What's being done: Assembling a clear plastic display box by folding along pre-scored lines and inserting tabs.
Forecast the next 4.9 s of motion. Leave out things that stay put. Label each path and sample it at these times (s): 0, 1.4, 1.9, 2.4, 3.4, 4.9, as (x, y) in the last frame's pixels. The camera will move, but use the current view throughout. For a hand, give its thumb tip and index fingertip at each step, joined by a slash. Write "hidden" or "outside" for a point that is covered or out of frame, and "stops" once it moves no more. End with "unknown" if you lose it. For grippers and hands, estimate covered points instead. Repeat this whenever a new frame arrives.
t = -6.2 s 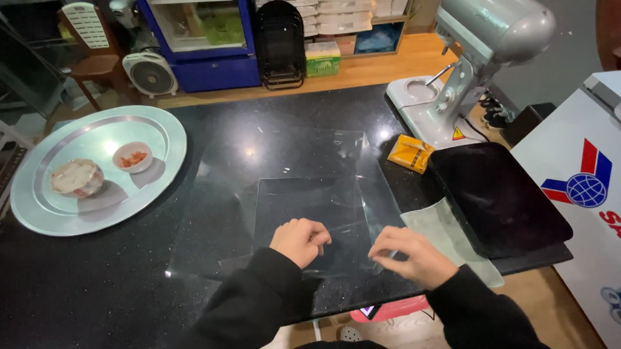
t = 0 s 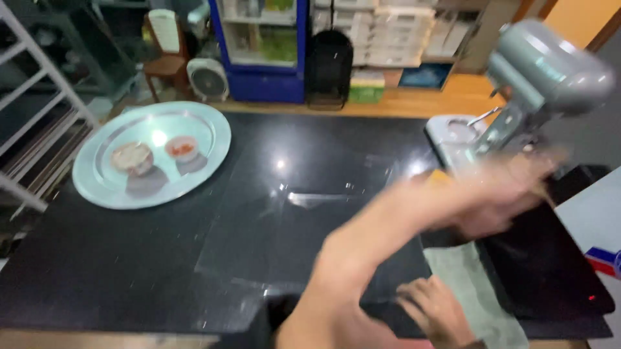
left hand: (454, 307)/(484, 209) (350, 285)/(368, 290) (356, 284)/(373, 286) (355, 288)/(373, 286) (359, 281)/(367, 286) (349, 285)/(368, 285)
right hand: (402, 301)/(399, 298) (376, 292)/(378, 294) (374, 286)/(384, 291) (375, 288)/(384, 292) (373, 296)/(375, 294) (376, 292)/(370, 283)

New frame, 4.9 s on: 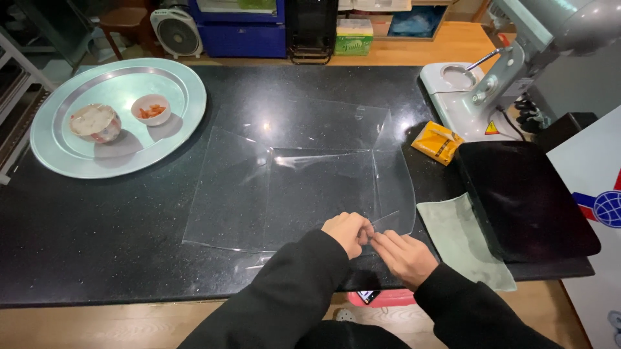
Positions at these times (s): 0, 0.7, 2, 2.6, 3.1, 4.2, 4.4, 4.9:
left hand: (350, 241)/(368, 239) (360, 238)/(359, 248) (363, 230)/(373, 223) (362, 227)/(374, 225) (359, 231)/(378, 224) (198, 273)/(209, 267) (200, 274)/(208, 253) (245, 256)/(250, 258)
right hand: (379, 246)/(372, 237) (393, 233)/(375, 236) (379, 238)/(375, 222) (376, 232)/(373, 223) (385, 227)/(382, 223) (341, 216)/(343, 220) (342, 211)/(342, 215) (340, 204)/(341, 211)

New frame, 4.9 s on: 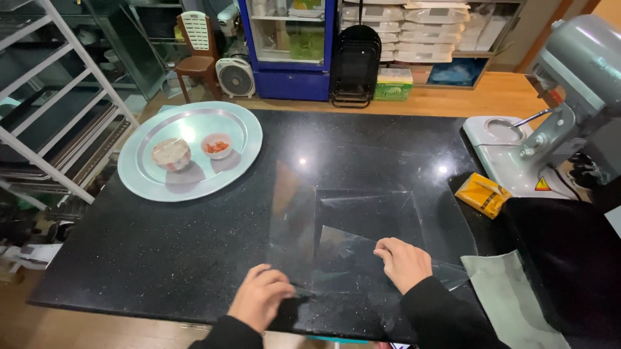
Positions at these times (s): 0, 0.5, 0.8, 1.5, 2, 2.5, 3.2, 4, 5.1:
clear plastic folding box: (364, 236) (368, 230) (367, 233) (347, 229) (347, 227) (346, 225) (354, 227) (348, 228) (349, 227)
left hand: (286, 291)/(291, 294) (343, 267)/(340, 270) (342, 269)/(344, 269) (352, 277)/(358, 282) (355, 276)/(367, 268) (350, 267)/(358, 273) (351, 286)/(352, 286) (348, 275)/(362, 283) (350, 273)/(362, 277)
right hand: (380, 249)/(381, 256) (375, 263)/(375, 262) (376, 266)/(379, 255) (347, 274)/(356, 274) (356, 277)/(357, 279) (350, 279)/(348, 274) (356, 281)/(353, 284) (362, 279)/(351, 292) (361, 276)/(358, 276)

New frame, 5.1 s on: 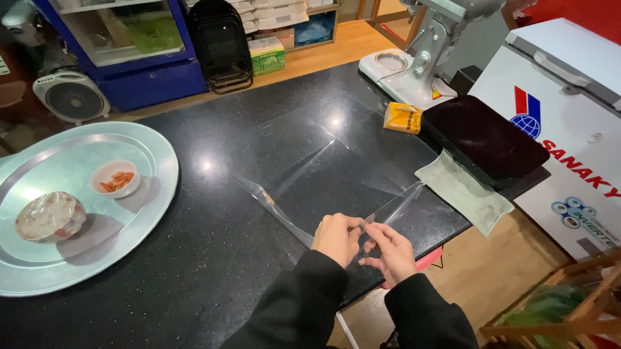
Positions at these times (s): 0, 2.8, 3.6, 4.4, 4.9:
clear plastic folding box: (332, 190) (293, 192) (309, 177) (306, 182) (303, 182)
left hand: (355, 230)/(366, 228) (347, 238)/(338, 246) (333, 205)/(331, 211) (339, 217)/(353, 208) (341, 217)/(351, 208)
right hand: (367, 226)/(362, 228) (304, 128)/(289, 113) (416, 199)/(410, 202) (373, 209)/(376, 208) (365, 207)/(364, 205)

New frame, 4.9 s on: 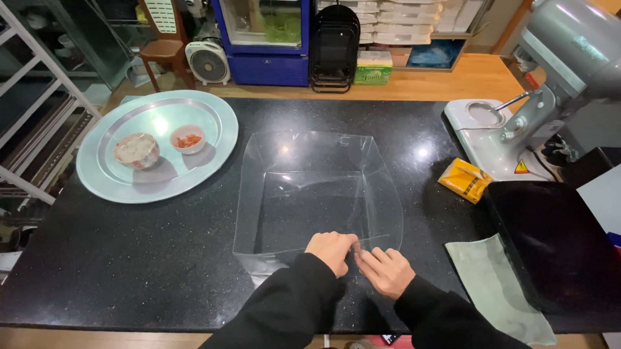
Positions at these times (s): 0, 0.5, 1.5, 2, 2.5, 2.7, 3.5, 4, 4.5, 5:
clear plastic folding box: (315, 208) (315, 208) (313, 209) (313, 210) (312, 211) (313, 211) (313, 210) (309, 210) (316, 206) (329, 203)
left hand: (339, 257)/(353, 253) (337, 256)/(349, 256) (335, 254)/(357, 255) (353, 253)/(358, 258) (347, 248)/(356, 242) (347, 248)/(355, 238) (349, 254)/(360, 243) (235, 232)/(241, 215) (264, 276)/(250, 251) (244, 145)/(211, 105)
right hand: (358, 260)/(360, 257) (367, 255)/(354, 251) (356, 254)/(355, 252) (357, 253)/(360, 252) (361, 253)/(354, 241) (355, 251)/(354, 239) (371, 249)/(365, 246) (407, 254)/(416, 234) (401, 254)/(392, 251) (424, 171)/(450, 125)

